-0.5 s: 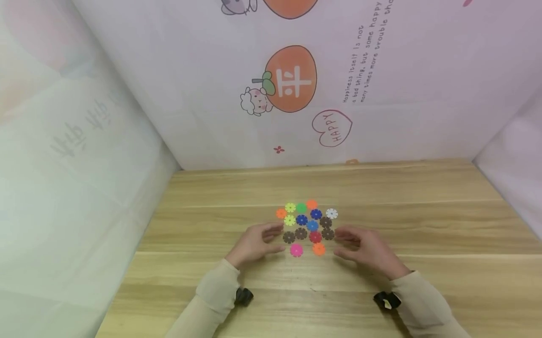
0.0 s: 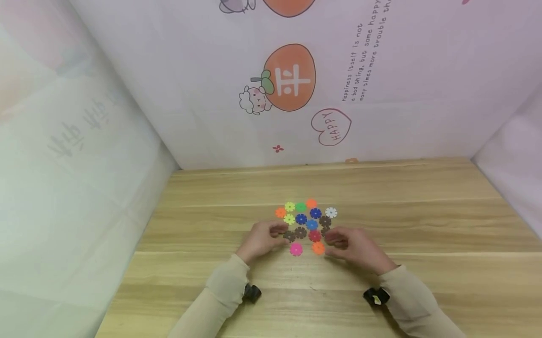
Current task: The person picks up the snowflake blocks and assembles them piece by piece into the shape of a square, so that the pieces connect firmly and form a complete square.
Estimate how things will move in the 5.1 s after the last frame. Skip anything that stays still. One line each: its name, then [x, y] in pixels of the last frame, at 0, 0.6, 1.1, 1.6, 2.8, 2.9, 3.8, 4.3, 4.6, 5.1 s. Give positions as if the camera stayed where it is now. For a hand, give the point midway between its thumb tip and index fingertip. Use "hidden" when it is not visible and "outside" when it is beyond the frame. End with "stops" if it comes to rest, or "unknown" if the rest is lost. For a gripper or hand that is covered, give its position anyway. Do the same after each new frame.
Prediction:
orange snowflake block: [318, 248] [318, 248] [319, 248] [321, 251] [315, 236] [315, 235] [305, 239] [299, 239] [298, 237] [297, 235]
left hand: [295, 234] [297, 236] [298, 242] [297, 240] [302, 235] [303, 235] [304, 239] [295, 239] [293, 237] [292, 234]
right hand: [330, 245] [321, 247] [321, 247] [323, 252] [320, 238] [320, 237] [312, 243] [309, 247] [306, 251] [301, 253]

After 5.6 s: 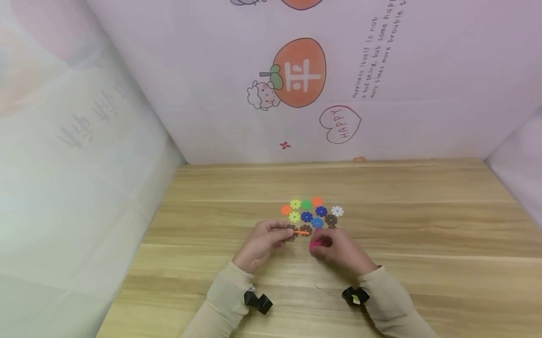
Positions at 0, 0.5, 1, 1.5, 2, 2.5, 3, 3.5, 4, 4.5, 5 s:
brown snowflake block: [291, 233] [292, 233] [293, 234] [292, 234] [293, 236] [294, 237] [293, 236] [296, 245] [289, 258] [294, 255] [292, 253]
orange snowflake block: [302, 232] [302, 232] [303, 233] [302, 233] [303, 235] [303, 238] [301, 234] [302, 242] [297, 251] [295, 245] [293, 241]
pink snowflake block: [315, 246] [319, 234] [317, 235] [316, 235] [315, 237] [314, 239] [312, 234] [311, 235] [305, 242] [298, 235] [295, 231]
left hand: [299, 231] [298, 231] [299, 231] [299, 231] [301, 232] [301, 236] [299, 234] [303, 239] [309, 241] [303, 234] [299, 230]
right hand: [315, 249] [323, 232] [320, 233] [320, 234] [318, 235] [318, 237] [319, 233] [317, 233] [312, 239] [330, 227] [342, 231]

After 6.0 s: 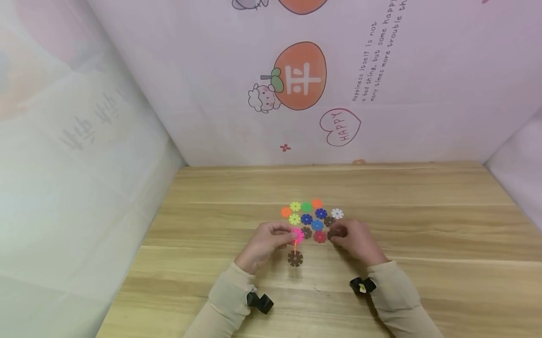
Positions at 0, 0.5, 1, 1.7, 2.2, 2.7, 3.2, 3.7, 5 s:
brown snowflake block: [295, 258] [297, 263] [300, 266] [301, 266] [295, 273] [294, 276] [293, 278] [294, 278] [297, 270]
orange snowflake block: [296, 246] [299, 251] [302, 253] [304, 254] [299, 262] [299, 264] [299, 266] [298, 266] [297, 258]
pink snowflake block: [297, 236] [301, 240] [305, 242] [308, 244] [305, 252] [304, 254] [305, 256] [303, 255] [297, 247]
brown snowflake block: [333, 233] [328, 231] [322, 230] [313, 233] [309, 240] [307, 242] [307, 244] [306, 243] [298, 236]
left hand: [302, 235] [306, 240] [310, 241] [313, 243] [310, 249] [310, 250] [310, 252] [309, 248] [303, 235]
right hand: [336, 236] [334, 232] [325, 230] [317, 232] [314, 240] [312, 242] [313, 246] [309, 242] [325, 238]

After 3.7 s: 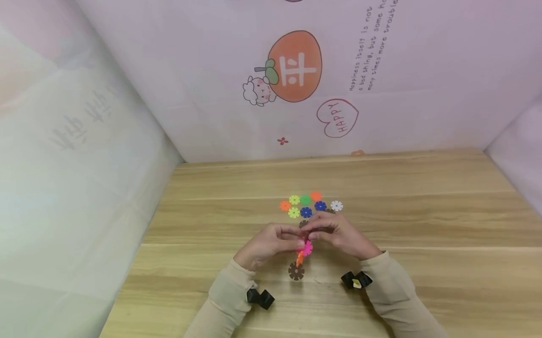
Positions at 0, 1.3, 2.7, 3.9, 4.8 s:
red snowflake block: hidden [319, 228] [315, 220] [305, 223] [302, 230]
left hand: [310, 240] [303, 228] [306, 231] [311, 235] [311, 239]
right hand: [310, 235] [326, 230] [318, 219] [307, 220] [306, 229]

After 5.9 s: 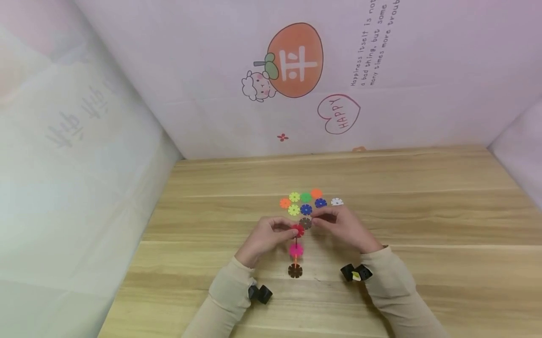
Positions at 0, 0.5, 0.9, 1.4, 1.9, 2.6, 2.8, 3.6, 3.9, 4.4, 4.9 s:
right hand: [317, 221] [318, 224] [313, 222] [310, 225] [314, 227] [315, 229] [313, 231] [310, 236] [308, 235] [308, 234] [334, 219]

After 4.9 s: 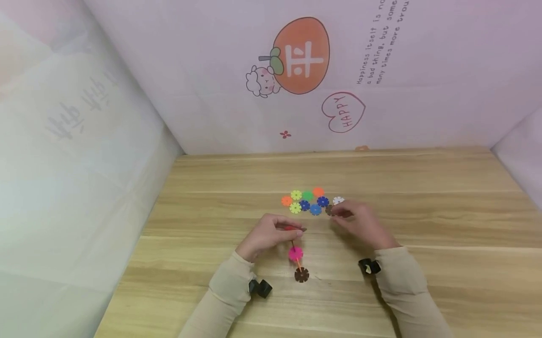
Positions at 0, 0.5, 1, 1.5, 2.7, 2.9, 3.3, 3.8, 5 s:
brown snowflake block: [331, 209] [331, 209] [332, 208] [331, 208] [319, 221] [318, 223] [313, 226] [310, 230] [308, 231]
right hand: [336, 218] [340, 214] [336, 210] [334, 210] [324, 222] [322, 223] [318, 226] [316, 229] [314, 231]

